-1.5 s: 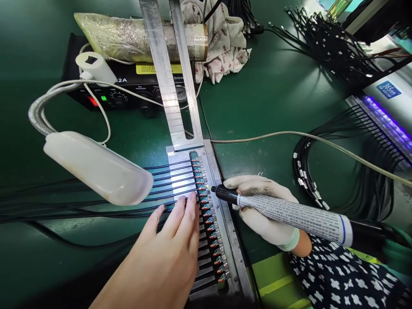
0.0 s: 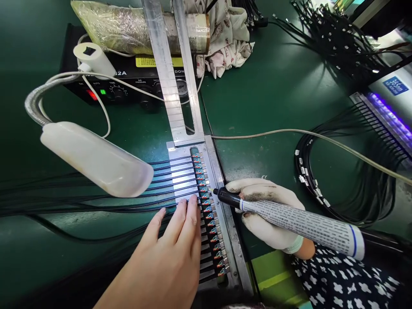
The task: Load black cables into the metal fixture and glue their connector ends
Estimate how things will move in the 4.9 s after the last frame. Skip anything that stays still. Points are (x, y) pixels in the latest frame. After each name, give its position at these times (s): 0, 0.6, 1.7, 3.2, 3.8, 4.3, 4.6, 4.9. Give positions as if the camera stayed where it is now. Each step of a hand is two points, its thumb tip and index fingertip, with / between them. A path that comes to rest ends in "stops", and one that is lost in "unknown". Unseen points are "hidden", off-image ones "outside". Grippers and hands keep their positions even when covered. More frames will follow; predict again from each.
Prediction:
glue dispenser pen with patterned white grip: (298, 221) (301, 225) (302, 233) (308, 245) (309, 244) (305, 234) (305, 232) (320, 249)
left hand: (201, 256)/(202, 218) (202, 262)/(203, 219) (201, 261)/(203, 219) (202, 269)/(205, 226) (201, 270)/(204, 226) (203, 267)/(204, 226) (205, 268)/(205, 225) (203, 271)/(204, 229)
right hand: (239, 215)/(240, 202) (240, 216)/(242, 207) (238, 222)/(239, 212) (244, 228)/(246, 221) (245, 229)/(245, 222) (245, 223)/(246, 213) (242, 224)/(245, 211) (250, 230)/(253, 220)

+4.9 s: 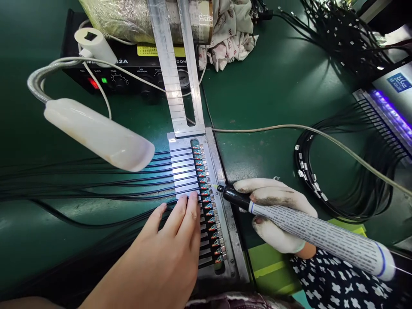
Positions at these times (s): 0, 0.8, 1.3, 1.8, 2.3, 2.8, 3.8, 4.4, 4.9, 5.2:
glue dispenser pen with patterned white grip: (315, 232) (305, 238) (309, 242) (311, 243) (306, 235) (306, 240) (310, 245) (312, 255) (312, 256) (314, 258)
left hand: (200, 257)/(202, 219) (204, 263)/(204, 223) (204, 262)/(204, 222) (205, 262)/(204, 222) (205, 257)/(205, 220) (203, 262)/(204, 222) (205, 252)/(214, 211) (203, 273)/(204, 229) (204, 274)/(206, 227) (202, 276)/(205, 229)
right hand: (248, 216)/(251, 206) (242, 226)/(243, 213) (244, 229)/(246, 217) (245, 230)/(247, 218) (244, 221)/(246, 212) (243, 227)/(244, 215) (245, 229)/(246, 219) (246, 235)/(247, 225) (247, 239)/(247, 228) (248, 239)/(248, 228)

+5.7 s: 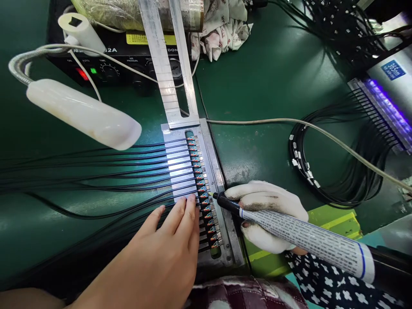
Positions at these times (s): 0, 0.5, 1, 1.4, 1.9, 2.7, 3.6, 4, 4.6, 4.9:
glue dispenser pen with patterned white grip: (301, 235) (297, 230) (296, 228) (305, 250) (303, 246) (307, 249) (302, 238) (304, 244) (307, 247) (343, 266)
left hand: (199, 264)/(200, 218) (200, 256)/(204, 214) (197, 255)/(203, 214) (197, 266)/(201, 219) (202, 266)/(203, 221) (203, 257)/(202, 222) (205, 256)/(203, 223) (201, 257)/(203, 222) (195, 266)/(201, 224) (204, 271)/(202, 222)
right hand: (240, 221)/(241, 212) (239, 219)/(240, 209) (239, 217)/(240, 208) (243, 232)/(242, 224) (241, 227)/(240, 218) (244, 231)/(243, 224) (244, 224)/(243, 215) (245, 227)/(243, 221) (244, 230)/(244, 222) (261, 240)/(264, 232)

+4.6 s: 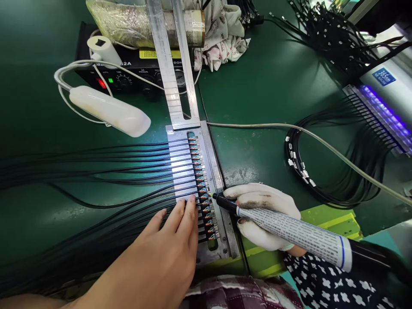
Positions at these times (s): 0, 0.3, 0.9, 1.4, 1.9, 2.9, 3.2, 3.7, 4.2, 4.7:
glue dispenser pen with patterned white grip: (292, 230) (320, 242) (293, 238) (295, 242) (297, 243) (317, 253) (299, 254) (300, 253) (305, 256) (302, 253)
left hand: (192, 253)/(199, 216) (200, 256)/(200, 214) (200, 236)/(200, 214) (198, 235)/(200, 214) (198, 233)/(200, 213) (199, 237)/(201, 215) (200, 242)/(203, 221) stops
right hand: (237, 218)/(237, 210) (251, 225)/(253, 215) (238, 222)/(239, 215) (239, 227)/(238, 218) (242, 227)/(240, 221) (250, 233)/(251, 222) (240, 237)/(240, 227) (242, 236)/(241, 226) (243, 240)/(244, 230) (242, 234)/(243, 226)

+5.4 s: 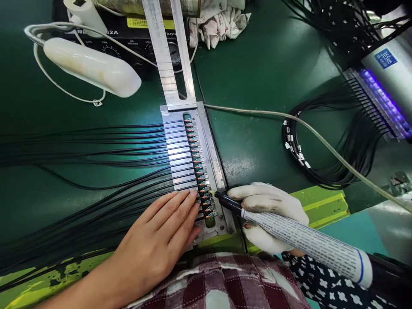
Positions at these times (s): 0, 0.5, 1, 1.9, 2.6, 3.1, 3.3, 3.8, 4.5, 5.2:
glue dispenser pen with patterned white grip: (302, 239) (298, 233) (301, 237) (298, 228) (303, 248) (304, 248) (303, 248) (304, 246) (308, 250) (307, 253)
left hand: (197, 227)/(200, 209) (199, 226)/(202, 208) (199, 225)/(200, 208) (200, 226)/(202, 208) (201, 234)/(204, 216) (202, 233)/(204, 215) (202, 232)/(204, 215) (202, 231)/(205, 214) (202, 234)/(205, 218) (202, 239)/(204, 223)
right hand: (242, 222)/(242, 212) (240, 219)/(240, 211) (242, 221)/(242, 213) (238, 218)/(240, 207) (245, 229)/(244, 223) (245, 230)/(243, 222) (245, 230)/(245, 222) (247, 229)/(246, 223) (248, 233)/(247, 226) (246, 236)/(248, 229)

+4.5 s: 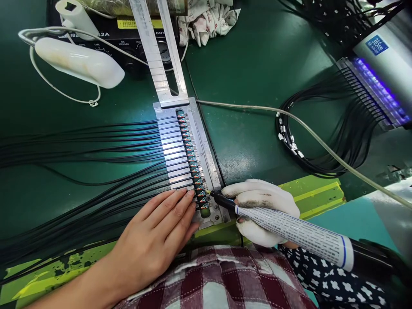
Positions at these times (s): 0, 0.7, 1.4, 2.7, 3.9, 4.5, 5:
glue dispenser pen with patterned white grip: (292, 229) (292, 232) (292, 238) (295, 245) (308, 255) (296, 252) (298, 254)
left hand: (196, 223)/(199, 208) (197, 228)/(198, 212) (197, 226)/(198, 213) (197, 226)/(197, 213) (198, 235)/(201, 219) (197, 240)/(201, 223) (198, 240)/(202, 223)
right hand: (238, 218)/(236, 210) (236, 221)/(237, 214) (237, 223)/(236, 218) (242, 226)/(239, 223) (246, 237)/(245, 225) (238, 234)/(237, 226) (239, 235)/(239, 227)

